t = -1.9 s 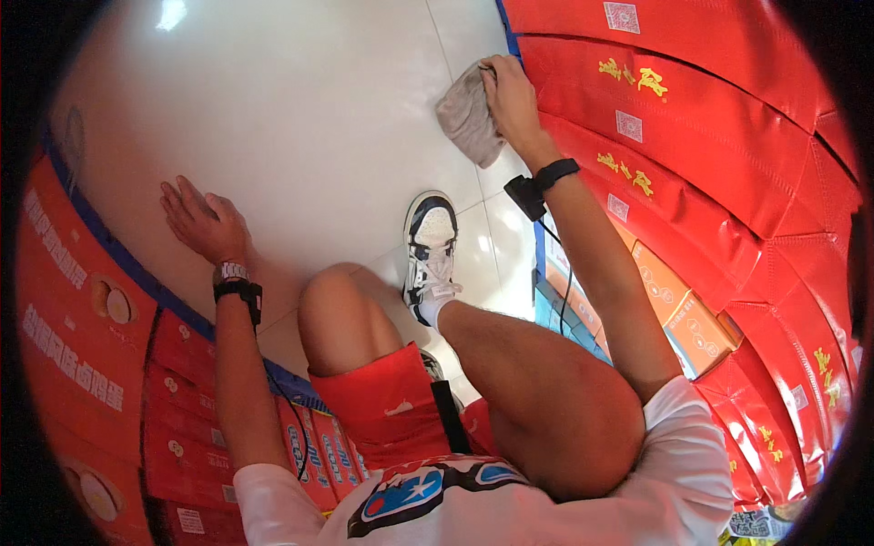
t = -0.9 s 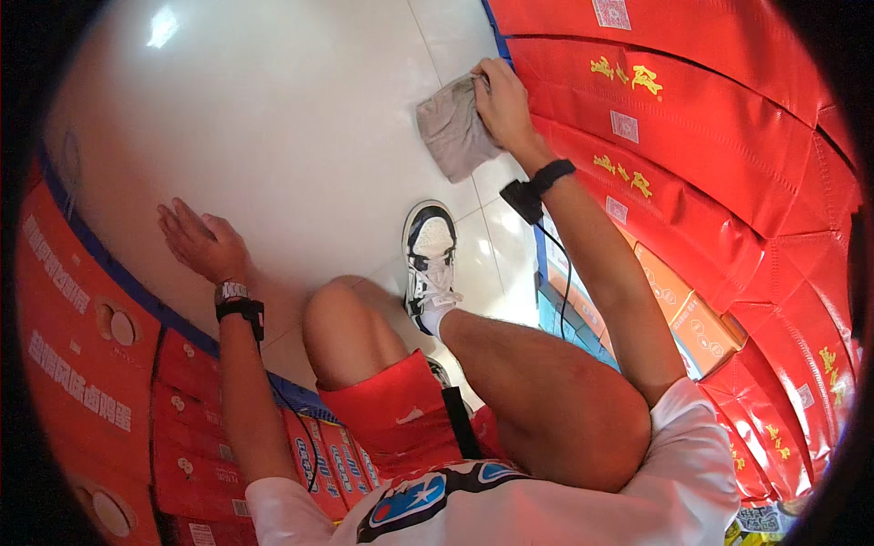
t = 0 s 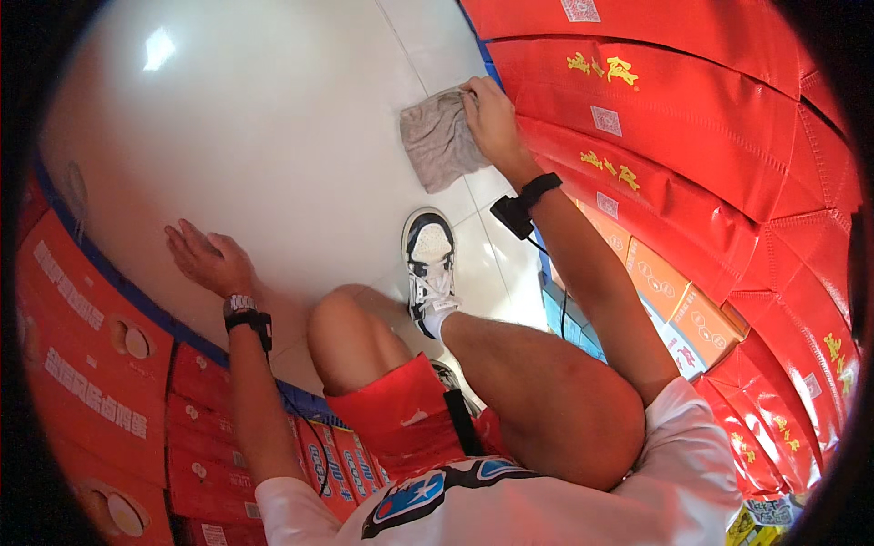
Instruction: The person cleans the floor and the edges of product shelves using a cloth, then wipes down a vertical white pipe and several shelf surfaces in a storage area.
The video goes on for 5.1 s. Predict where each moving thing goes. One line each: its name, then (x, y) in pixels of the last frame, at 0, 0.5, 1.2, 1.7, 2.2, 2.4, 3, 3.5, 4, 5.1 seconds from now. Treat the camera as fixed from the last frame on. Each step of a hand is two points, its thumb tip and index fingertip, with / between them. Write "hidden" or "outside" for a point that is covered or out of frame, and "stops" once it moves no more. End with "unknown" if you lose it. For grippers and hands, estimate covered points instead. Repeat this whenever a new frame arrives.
gray cleaning cloth: (441, 138) (448, 141) (443, 141) (449, 148) (439, 165) (435, 155) (432, 164) (410, 162) (443, 137) (431, 82)
right hand: (465, 90)/(465, 85) (469, 92)/(469, 87) (461, 93)/(461, 89) (464, 97)/(462, 92) (461, 125)/(459, 120) (449, 103)/(448, 99) (451, 118)/(449, 113) (415, 112)/(411, 108) (465, 89)/(465, 83) (428, 34)/(426, 17)

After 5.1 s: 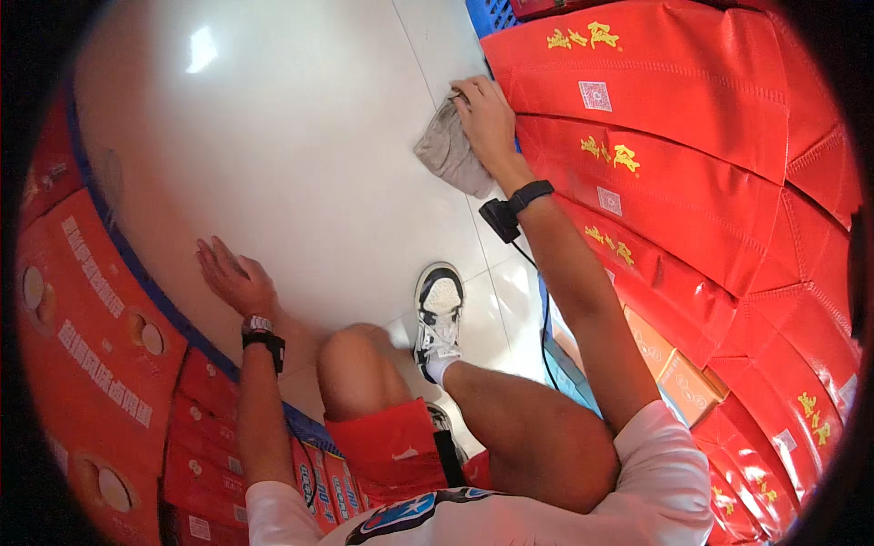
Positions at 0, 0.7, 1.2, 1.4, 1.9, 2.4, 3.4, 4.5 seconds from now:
gray cleaning cloth: (455, 147) (454, 98) (427, 24) (443, 95) (434, 78) (426, 112) (381, 124) (423, 104)
left hand: (237, 252)/(213, 233) (208, 172)/(185, 154) stops
right hand: (456, 101)/(455, 84) (443, 111)/(442, 85) (414, 26)/(417, 10) (439, 101)/(443, 79) (428, 82)/(429, 62) (441, 88)/(448, 74) (396, 72)/(400, 60) (429, 49)/(430, 45)

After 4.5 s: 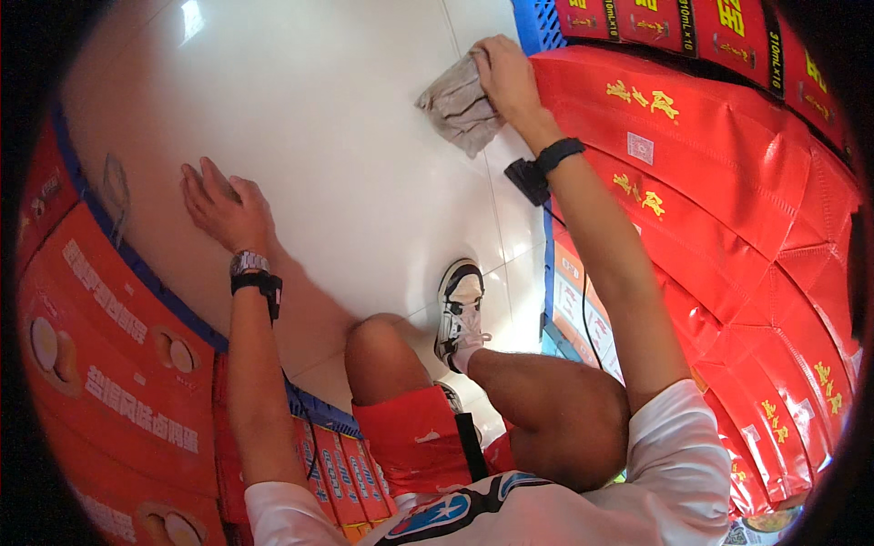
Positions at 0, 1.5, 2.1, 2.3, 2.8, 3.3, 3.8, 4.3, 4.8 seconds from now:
gray cleaning cloth: (462, 105) (363, 272) (394, 318) (376, 286) (364, 274) (335, 263) (282, 248) (245, 304) (259, 311)
left hand: (231, 171)/(203, 153) (322, 250)/(298, 218) (308, 316)/(282, 310) (327, 333)/(303, 330) (327, 333)/(301, 331) (328, 331)/(302, 329) (328, 335)/(302, 332) (341, 336)/(332, 328) (342, 329)/(333, 321)
right hand: (475, 52)/(476, 46) (360, 287)/(353, 250) (387, 324)/(368, 295) (395, 249)/(388, 216) (387, 288)/(349, 284) (358, 268)/(330, 263) (287, 251)/(263, 250) (248, 298)/(235, 297) (258, 303)/(237, 300)

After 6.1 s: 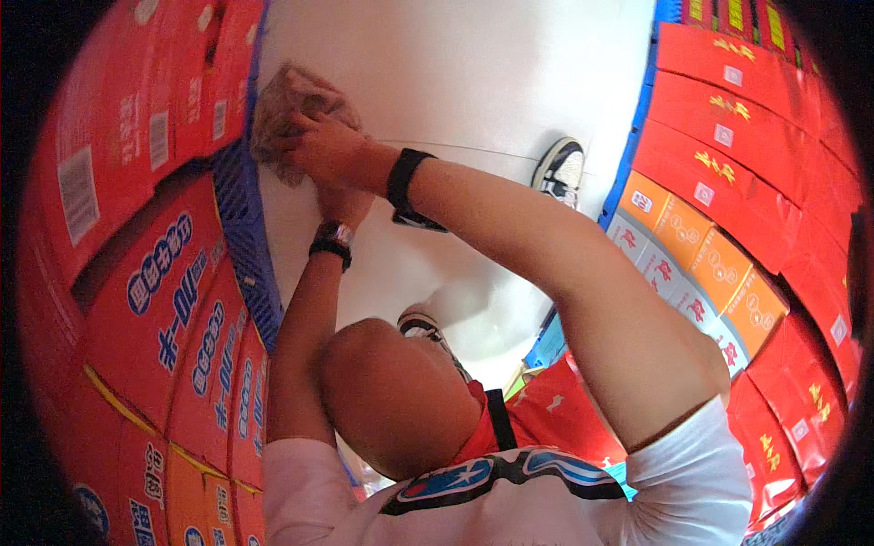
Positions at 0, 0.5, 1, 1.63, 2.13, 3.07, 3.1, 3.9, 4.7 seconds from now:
gray cleaning cloth: (300, 120) (479, 49) (457, 10) (597, 98) (524, 176) (429, 139) (415, 166) (451, 174) (370, 212)
left hand: (369, 170)/(361, 149) (353, 162)/(358, 139) (380, 150)/(387, 126) (354, 159)/(359, 135) (342, 160)/(346, 136) (340, 158)/(349, 136) (337, 160)/(347, 138) (335, 156)/(345, 136) (405, 210)/(382, 176)
right hand: (301, 135)/(290, 126) (465, 56)/(456, 32) (467, 7)/outside (574, 108)/(570, 83) (502, 201)/(506, 165) (441, 160)/(425, 140) (414, 195)/(397, 173) (468, 200)/(438, 181) (460, 147)/(456, 118)

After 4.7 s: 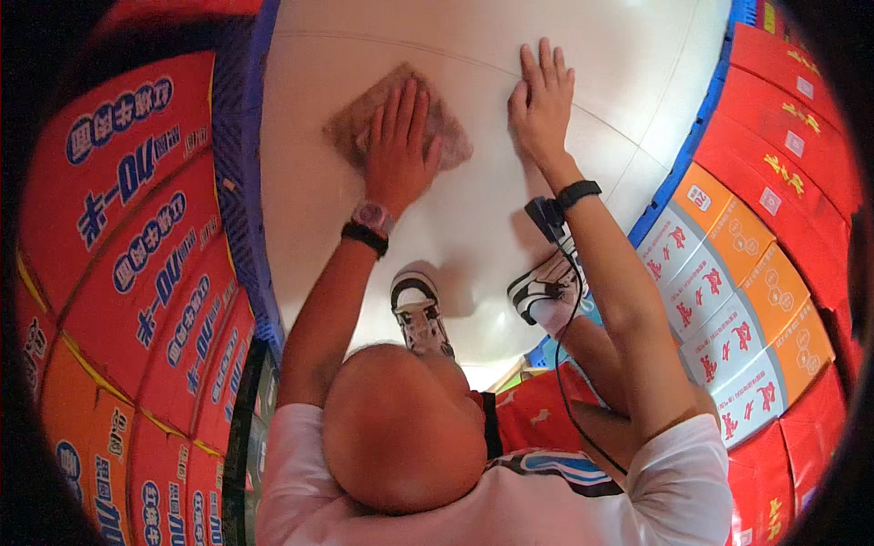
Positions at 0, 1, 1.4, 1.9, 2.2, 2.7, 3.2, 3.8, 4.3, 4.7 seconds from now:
gray cleaning cloth: (396, 126) (316, 173) (332, 254) (361, 95) (377, 39) (370, 41) (372, 43) (362, 48) (504, 212) (500, 189)
left hand: (438, 137)/(421, 88) (342, 168)/(305, 146) (349, 241)/(314, 221) (383, 81)/(361, 39) (403, 24)/outside (385, 31)/outside (390, 31)/outside (390, 33)/outside (527, 215)/(557, 189) (419, 143)/(434, 109)
right hand: (520, 79)/(522, 44) (521, 83)/(523, 46) (520, 81)/(521, 43) (521, 81)/(523, 46) (536, 76)/(542, 41) (562, 67)/(582, 42) (590, 107)/(619, 83) (499, 165)/(558, 125) (520, 225)/(557, 203) (461, 201)/(505, 165)

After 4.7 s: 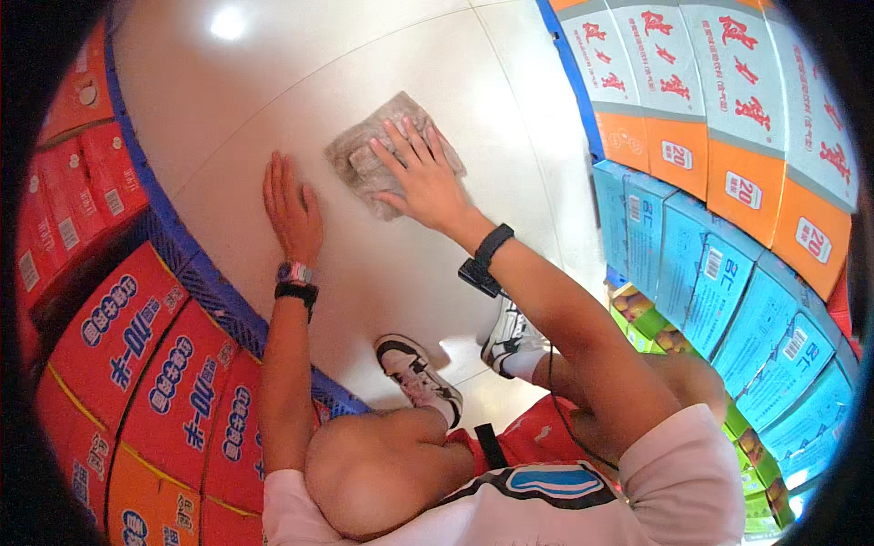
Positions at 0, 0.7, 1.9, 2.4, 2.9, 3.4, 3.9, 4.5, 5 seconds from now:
gray cleaning cloth: (393, 154) (458, 151) (536, 132) (555, 151) (407, 201) (349, 23) (290, 129) (250, 255) (256, 253)
left hand: (304, 181)/(287, 152) (310, 184)/(296, 154) (311, 186)/(296, 154) (307, 186)/(292, 157) (311, 189)/(294, 159) (308, 204)/(296, 178) (333, 350)/(326, 337) (323, 360)/(313, 346) (316, 359)/(302, 346)
right hand: (374, 192)/(373, 134) (443, 181)/(454, 133) (521, 140)/(543, 108) (537, 159)/(566, 136) (402, 233)/(383, 191) (298, 30)/outside (253, 212)/(229, 196) (267, 268)/(246, 273) (267, 260)/(243, 260)

